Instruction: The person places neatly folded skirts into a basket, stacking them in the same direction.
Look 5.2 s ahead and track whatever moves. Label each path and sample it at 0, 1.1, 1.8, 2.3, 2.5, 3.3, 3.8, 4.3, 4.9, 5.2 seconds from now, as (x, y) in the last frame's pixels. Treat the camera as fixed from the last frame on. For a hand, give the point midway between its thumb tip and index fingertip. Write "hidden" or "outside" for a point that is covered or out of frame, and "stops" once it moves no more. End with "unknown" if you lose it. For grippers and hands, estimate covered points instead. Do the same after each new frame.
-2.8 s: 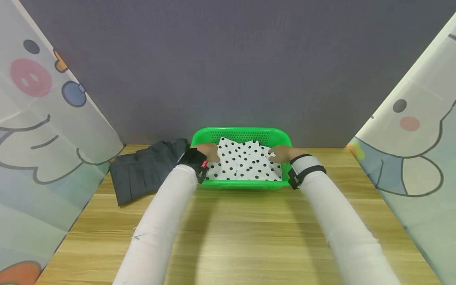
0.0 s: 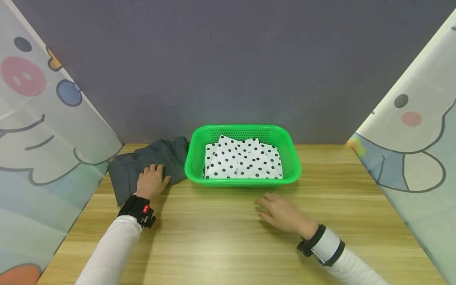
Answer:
dark gray pleated skirt: (148, 169) (147, 179) (147, 192) (148, 202) (149, 204) (153, 218) (161, 225) (173, 229) (188, 231) (197, 232)
left hand: (161, 173) (154, 187) (150, 203) (150, 205) (150, 209) (154, 224) (163, 233) (177, 237) (199, 239) (208, 240)
right hand: (257, 213) (256, 218) (253, 219) (253, 219) (253, 219) (253, 219) (251, 220) (247, 225) (231, 235) (223, 240)

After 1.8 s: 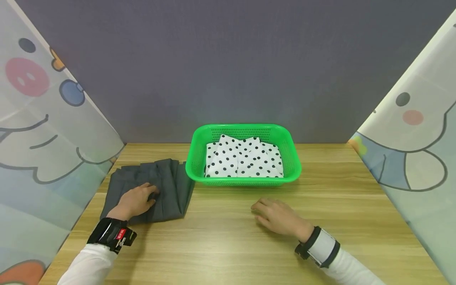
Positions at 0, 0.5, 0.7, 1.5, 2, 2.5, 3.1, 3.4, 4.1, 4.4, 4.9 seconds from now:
dark gray pleated skirt: (148, 191) (150, 200) (150, 202) (154, 216) (162, 223) (174, 226) (189, 229) (197, 230) (213, 230) (223, 229) (234, 229)
left hand: (151, 201) (151, 204) (152, 207) (156, 222) (165, 231) (178, 235) (200, 237) (208, 238) (209, 239) (204, 237) (204, 240)
right hand: (254, 217) (254, 218) (254, 218) (253, 218) (252, 219) (247, 224) (231, 233) (224, 238) (241, 237) (252, 234) (264, 234)

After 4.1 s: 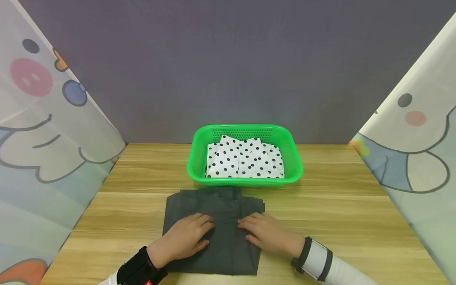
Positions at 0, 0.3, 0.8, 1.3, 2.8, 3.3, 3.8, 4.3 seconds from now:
dark gray pleated skirt: (213, 230) (224, 229) (234, 229) (244, 229) stops
left hand: (209, 239) (205, 237) (205, 240) (215, 240) (209, 219) (213, 221) stops
right hand: (241, 237) (252, 235) (264, 234) (273, 233) (286, 217) (275, 217) stops

